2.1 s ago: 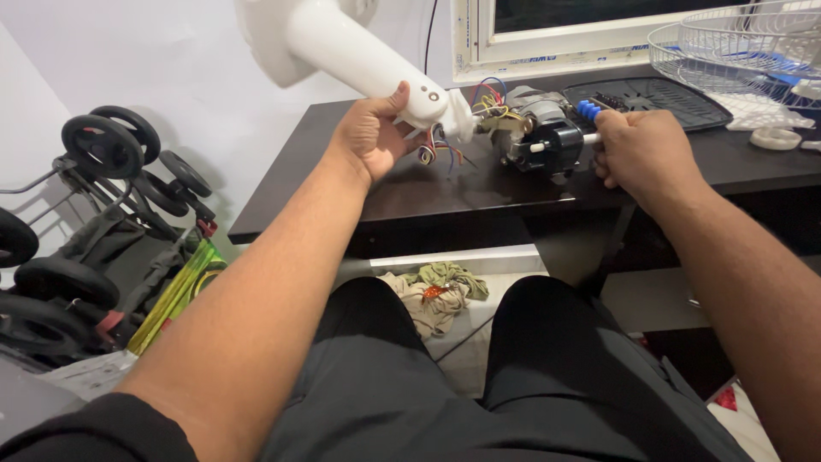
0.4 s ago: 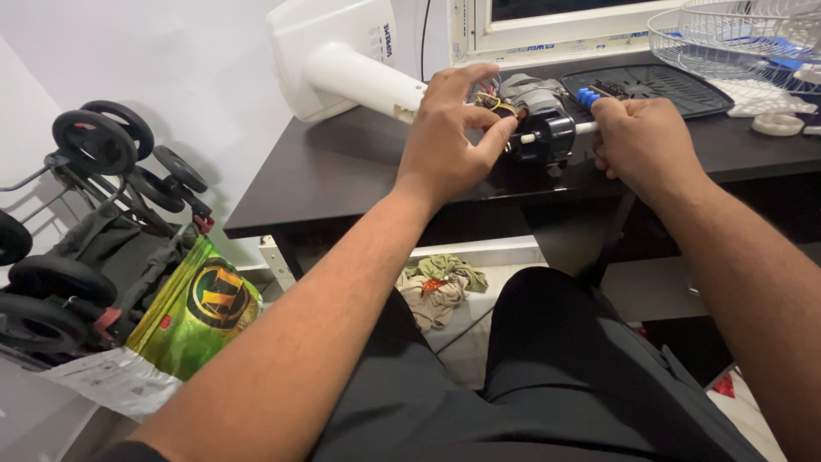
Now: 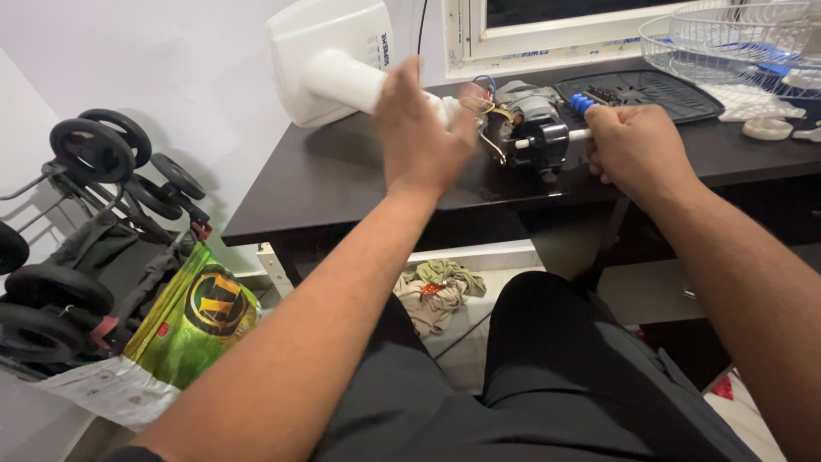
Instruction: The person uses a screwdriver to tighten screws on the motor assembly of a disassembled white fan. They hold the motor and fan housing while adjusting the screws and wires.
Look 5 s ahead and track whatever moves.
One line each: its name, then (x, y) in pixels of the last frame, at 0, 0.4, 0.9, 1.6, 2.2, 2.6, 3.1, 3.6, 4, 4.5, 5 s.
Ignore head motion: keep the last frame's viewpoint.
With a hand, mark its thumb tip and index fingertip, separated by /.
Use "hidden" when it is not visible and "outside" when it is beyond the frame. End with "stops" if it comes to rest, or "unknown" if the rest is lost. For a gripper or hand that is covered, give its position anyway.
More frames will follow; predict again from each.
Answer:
white fan body with exposed motor: (375, 90) (402, 94) (405, 96) (398, 96) (406, 109) (401, 112) stops
small blue-handled screwdriver: hidden hidden hidden hidden hidden hidden hidden (613, 81) (575, 106) (573, 115) (578, 114)
left hand: (467, 102)/(418, 65) (380, 92)/(350, 96) (534, 143)/(514, 77) (556, 60)/(506, 91) (535, 70)/(521, 93) (527, 69)/(517, 96) (520, 70)/(516, 91) (518, 74)/(509, 88) (518, 74)/(507, 88) stops
right hand: (591, 111)/(588, 150) (594, 111)/(588, 150) (594, 104)/(593, 145) (586, 114)/(587, 147) (564, 94)/(569, 111) (551, 91)/(560, 99) (629, 59)/(616, 58) (612, 100)/(635, 23) (592, 99)/(582, 110) (595, 112)/(582, 116) (593, 112)/(590, 120)

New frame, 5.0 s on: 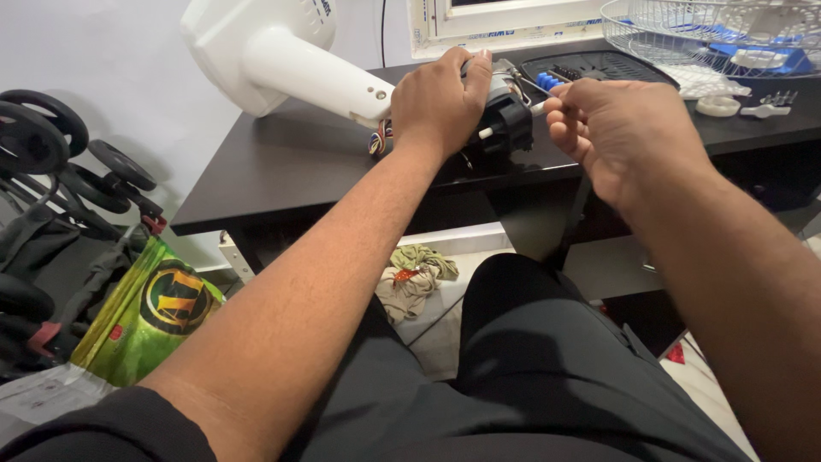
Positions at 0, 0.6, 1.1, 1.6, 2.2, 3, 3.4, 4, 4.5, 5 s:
small blue-handled screwdriver: (546, 92) (536, 84) (536, 81) (526, 80) (536, 80) (536, 85) (536, 86) (538, 81) (540, 77) (538, 84)
right hand: (561, 91)/(558, 99) (556, 72)/(549, 89) (556, 62)/(554, 75) (542, 90)/(545, 105) (544, 74)/(554, 87) (550, 74)/(551, 85) (554, 75)/(554, 84) (546, 82)/(554, 84) (552, 79)/(559, 84) (550, 83)/(551, 94)

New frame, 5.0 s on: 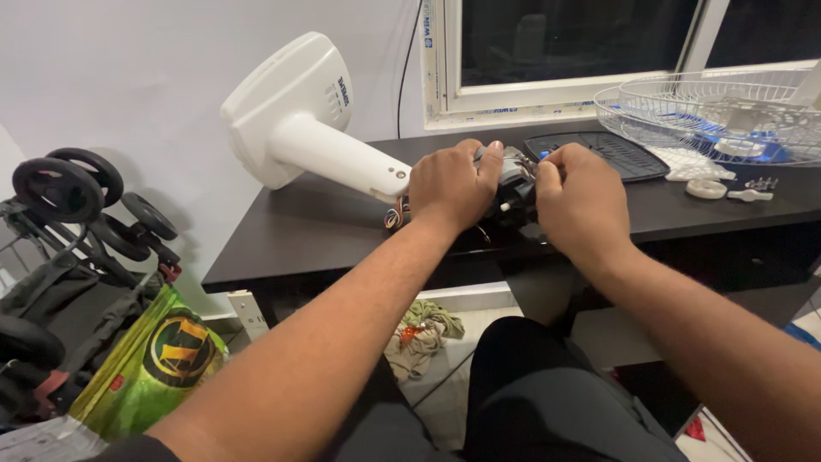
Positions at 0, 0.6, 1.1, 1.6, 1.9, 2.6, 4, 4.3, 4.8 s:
left hand: (495, 144)/(481, 151) (496, 144)/(482, 152) (494, 144)/(479, 152) (493, 144)/(478, 169) stops

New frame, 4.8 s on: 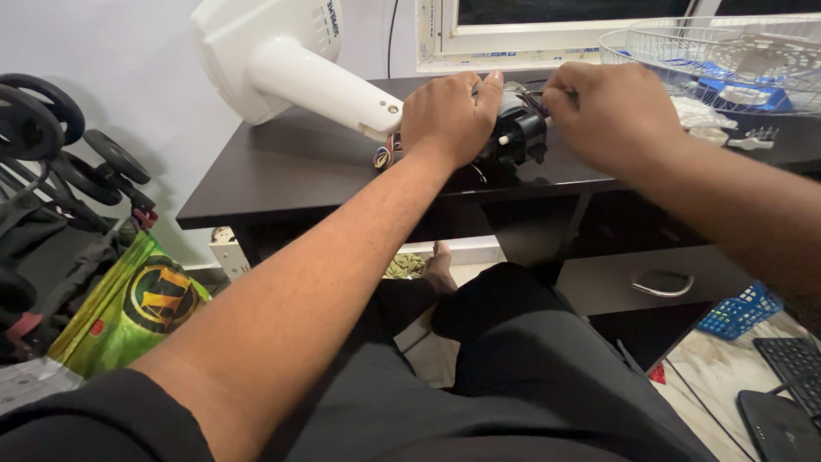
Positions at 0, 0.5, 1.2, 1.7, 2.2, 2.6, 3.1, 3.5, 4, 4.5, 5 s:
right hand: (548, 95)/(555, 98) (549, 92)/(544, 106) (553, 89)/(546, 105) (550, 104)/(551, 119) (556, 99)/(551, 113) (549, 104)/(556, 110) (543, 102)/(549, 130) (541, 104)/(547, 129) (551, 103)/(552, 127) (555, 102)/(561, 119) (552, 101)/(559, 98)

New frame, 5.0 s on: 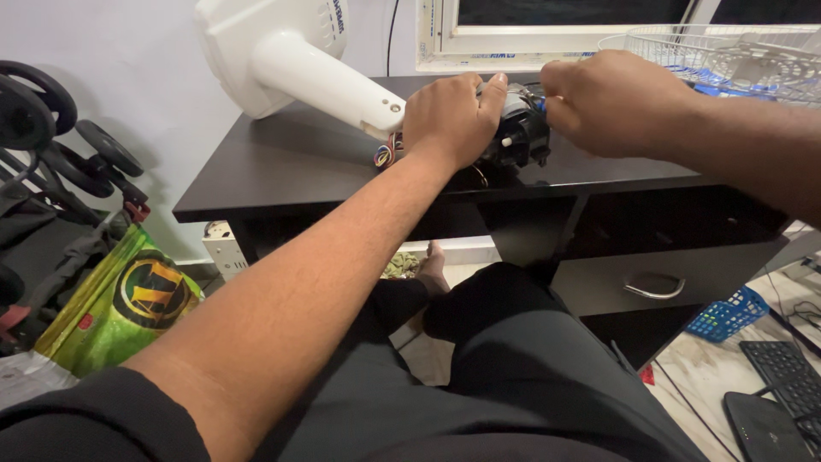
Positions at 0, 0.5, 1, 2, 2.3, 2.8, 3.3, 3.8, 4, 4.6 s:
small blue-handled screwdriver: (540, 104) (539, 104) (540, 104) (559, 119) (549, 116) (540, 107) (555, 120) (563, 117) (565, 121) (569, 128)
right hand: (554, 103)/(561, 100) (538, 106)/(564, 103) (557, 85)/(560, 114) (545, 94)/(547, 107) (541, 107)/(549, 119) (547, 99)/(560, 105) (548, 93)/(545, 112) (544, 96)/(549, 113) (537, 97)/(555, 121) (537, 100)/(556, 124)

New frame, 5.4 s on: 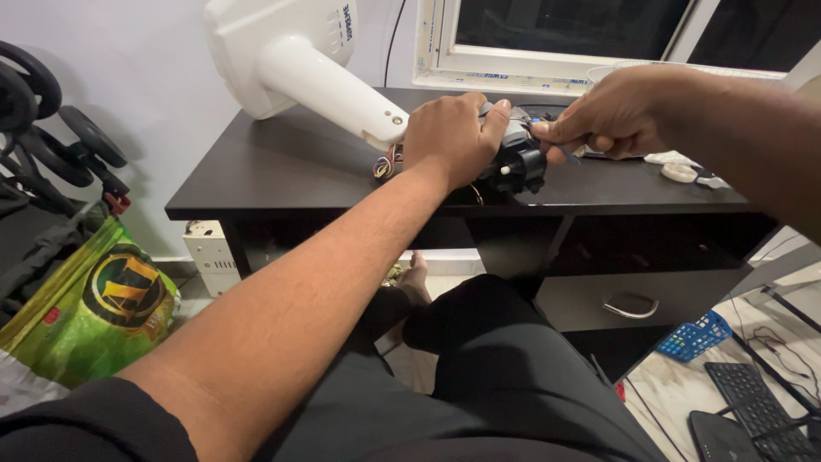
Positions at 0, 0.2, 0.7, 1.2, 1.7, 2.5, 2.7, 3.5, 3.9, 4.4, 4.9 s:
small blue-handled screwdriver: (564, 150) (565, 150) (565, 150) (573, 148) (569, 151) (568, 150) (561, 149) (558, 151) (550, 143) (535, 125) (535, 124)
right hand: (533, 131)/(559, 153) (532, 131)/(556, 150) (533, 137)/(560, 154) (533, 135)/(548, 150) (546, 131)/(555, 149) (550, 138)/(550, 152) (547, 142)/(558, 151) (543, 133)/(551, 143) (545, 131)/(555, 153) (547, 130)/(567, 143) (544, 126)/(579, 137)

